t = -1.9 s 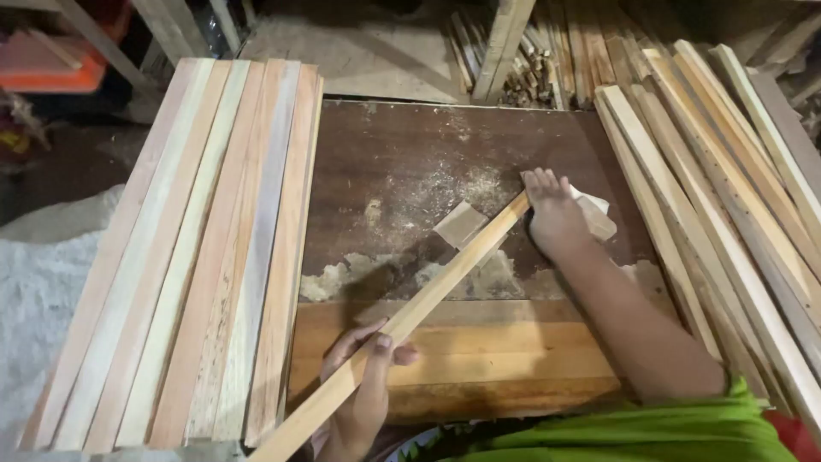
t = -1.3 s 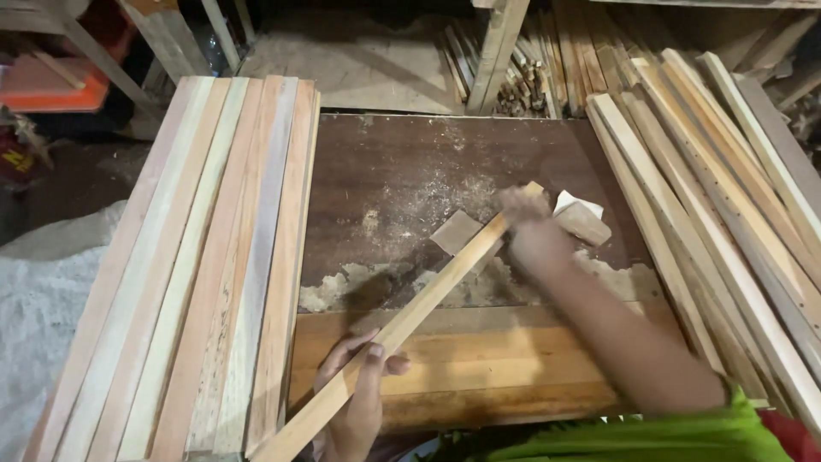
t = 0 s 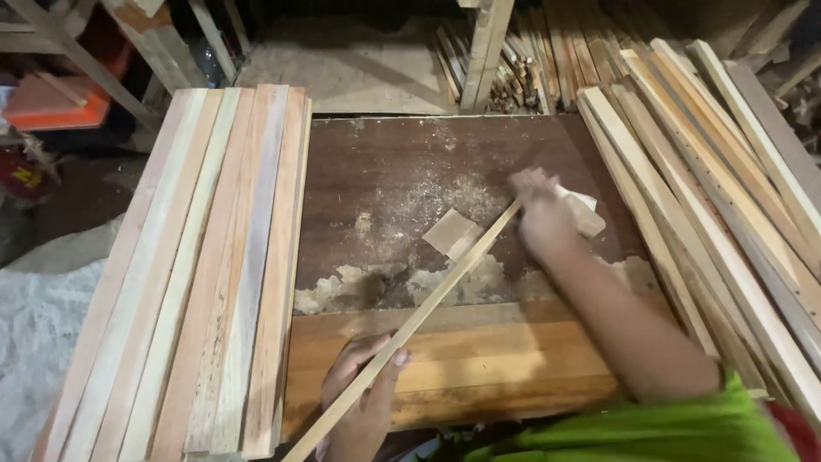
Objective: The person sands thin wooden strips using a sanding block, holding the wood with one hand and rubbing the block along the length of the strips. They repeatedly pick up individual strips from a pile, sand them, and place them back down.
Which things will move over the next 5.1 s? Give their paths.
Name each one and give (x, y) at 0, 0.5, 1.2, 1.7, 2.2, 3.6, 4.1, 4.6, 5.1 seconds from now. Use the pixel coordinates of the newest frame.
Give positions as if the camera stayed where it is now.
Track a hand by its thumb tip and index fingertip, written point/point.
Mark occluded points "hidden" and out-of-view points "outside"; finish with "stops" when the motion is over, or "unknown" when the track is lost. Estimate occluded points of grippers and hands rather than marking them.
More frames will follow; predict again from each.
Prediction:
tan wooden strip with drilled holes: (421, 314) (408, 324) (392, 314) (398, 328) (400, 333) (426, 335) (418, 330) (403, 337) (403, 343)
sandpaper-wrapped sanding block: (529, 187) (532, 183) (531, 193) (451, 272) (519, 226) (525, 215) (470, 254) (508, 244) (540, 219)
left hand: (400, 355)/(396, 344) (398, 359)/(388, 339) (361, 344)/(372, 335) (371, 353)/(378, 331) (368, 361)/(376, 341) (413, 378)/(413, 355) (401, 384)/(393, 347) (377, 356)/(382, 329) (380, 366)/(386, 342)
right hand: (546, 208)/(513, 180) (544, 204)/(521, 173) (548, 215)/(525, 181) (473, 294)/(443, 266) (519, 247)/(502, 224) (553, 250)/(505, 216) (506, 301)/(461, 259) (517, 298)/(489, 243) (547, 247)/(529, 215)

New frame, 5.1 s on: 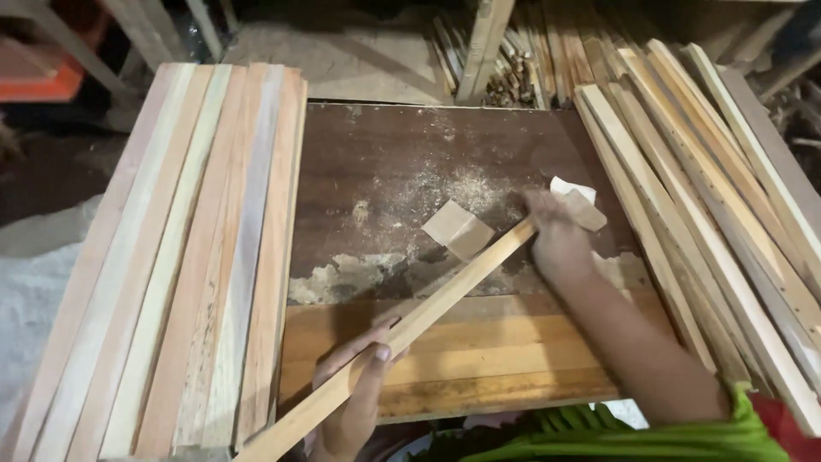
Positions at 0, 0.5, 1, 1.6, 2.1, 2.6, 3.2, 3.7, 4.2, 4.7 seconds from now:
tan wooden strip with drilled holes: (408, 329) (391, 332) (356, 305) (134, 290) (51, 271) (86, 257) stops
pale wooden strip with drilled holes: (703, 246) (703, 246) (703, 246) (703, 246) (703, 246) (703, 246) (703, 246) (703, 246) (711, 247) (668, 241)
sandpaper-wrapped sanding block: (536, 208) (545, 196) (489, 218) (219, 172) (134, 183) (145, 168) (526, 209) (651, 339) (642, 342) (633, 341)
left hand: (384, 353)/(389, 329) (377, 350)/(384, 321) (326, 361)/(335, 323) outside (40, 434)/(11, 429) (45, 427)/outside (558, 309)/(559, 290) (737, 256)/(672, 238) (758, 251)/(674, 212) (703, 247)/(654, 230)
right hand: (542, 236)/(526, 203) (557, 213)/(529, 188) (491, 191)/(469, 191) (191, 147)/(203, 173) (100, 161)/(153, 153) (126, 122)/(169, 146) (537, 207)/(544, 188) (637, 325)/(639, 331) (625, 329)/(635, 320) (623, 331)/(617, 328)

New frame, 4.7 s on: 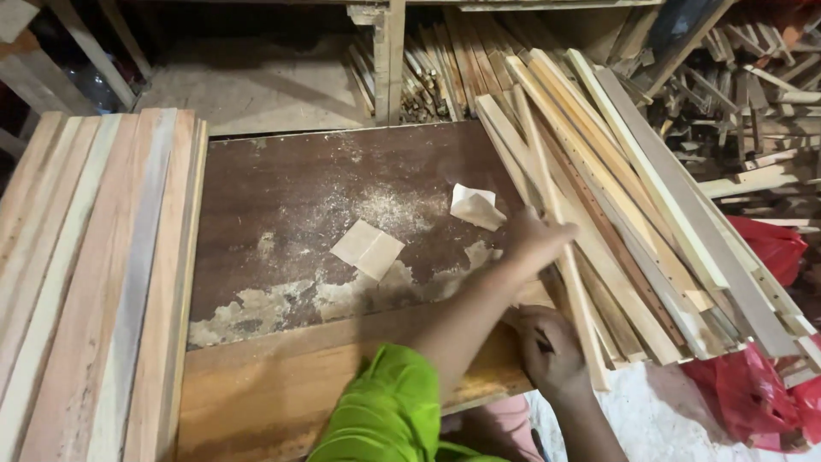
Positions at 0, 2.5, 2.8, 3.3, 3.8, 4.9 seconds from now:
pale wooden strip with drilled holes: (559, 234) (307, 352) (297, 350) (293, 346) (294, 349) (299, 350)
sandpaper-wrapped sanding block: (534, 331) (332, 315) (409, 212) (389, 199) (355, 218) (362, 312)
left hand: (575, 235)/(540, 225) (287, 367)/(293, 343) (281, 366)/(286, 343) (273, 362)/(280, 342) (289, 362)/(288, 337) (295, 370)/(284, 357)
right hand: (524, 324)/(519, 321) (378, 327)/(328, 308) (428, 238)/(392, 207) (408, 218)/(376, 194) (389, 244)/(342, 215) (377, 322)/(352, 326)

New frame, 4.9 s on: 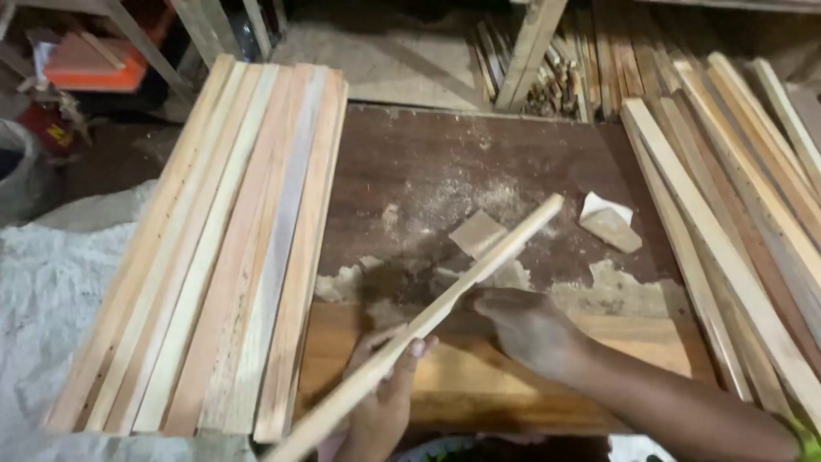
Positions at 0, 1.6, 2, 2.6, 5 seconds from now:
pale wooden strip with drilled holes: (417, 329) (421, 329) (433, 323) (428, 325) (445, 332)
sandpaper-wrapped sanding block: (477, 305) (480, 243) (432, 306) (457, 296) (464, 308)
left hand: (420, 349)/(408, 333) (433, 347)/(419, 329) (429, 351)/(418, 330) (422, 347)/(422, 338) (443, 362)/(439, 346)
right hand: (490, 318)/(465, 317) (500, 256)/(474, 245) (444, 296)/(427, 309) (477, 327)/(453, 295) (479, 320)/(457, 301)

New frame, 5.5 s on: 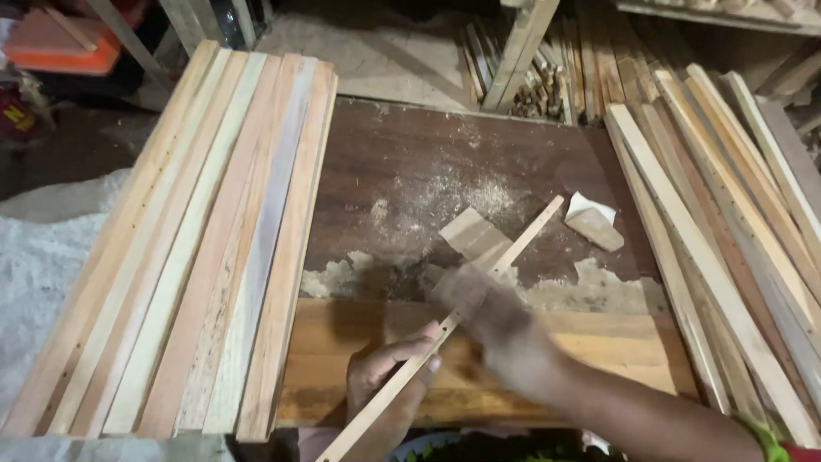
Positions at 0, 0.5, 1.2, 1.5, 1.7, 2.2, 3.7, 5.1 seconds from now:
pale wooden strip with drilled holes: (443, 331) (442, 331) (330, 306) (229, 223) (291, 173) (451, 296) (424, 317) (423, 313)
sandpaper-wrapped sanding block: (459, 287) (465, 274) (547, 261) (524, 308) (519, 334) (531, 279) (466, 274) (476, 247)
left hand: (436, 361)/(435, 348) (436, 358)/(434, 342) (375, 327)/(371, 297) (472, 309)/(457, 293) (461, 303)/(455, 289) (451, 318)/(458, 335) (415, 338)/(410, 309) (405, 343)/(404, 315)
right hand: (485, 325)/(472, 280) (495, 289)/(480, 279) (530, 258)/(524, 242) (496, 326)/(494, 298) (493, 327)/(485, 316) (531, 281)/(535, 267) (486, 296)/(465, 263) (471, 250)/(458, 245)

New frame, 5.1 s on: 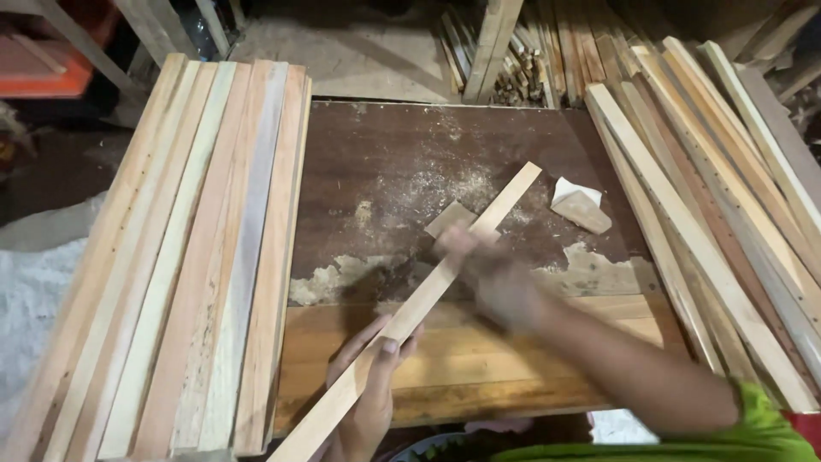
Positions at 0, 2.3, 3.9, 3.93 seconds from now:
pale wooden strip with drilled holes: (410, 314) (440, 315) (422, 321) (422, 321)
sandpaper-wrapped sanding block: (459, 244) (462, 265) (544, 182) (544, 186)
left hand: (393, 346)/(392, 318) (426, 359)/(419, 346) (418, 347)/(414, 320) (417, 344)/(413, 321)
right hand: (453, 248)/(442, 243) (490, 290)/(450, 265) (551, 203)/(530, 179) (541, 198)/(526, 185)

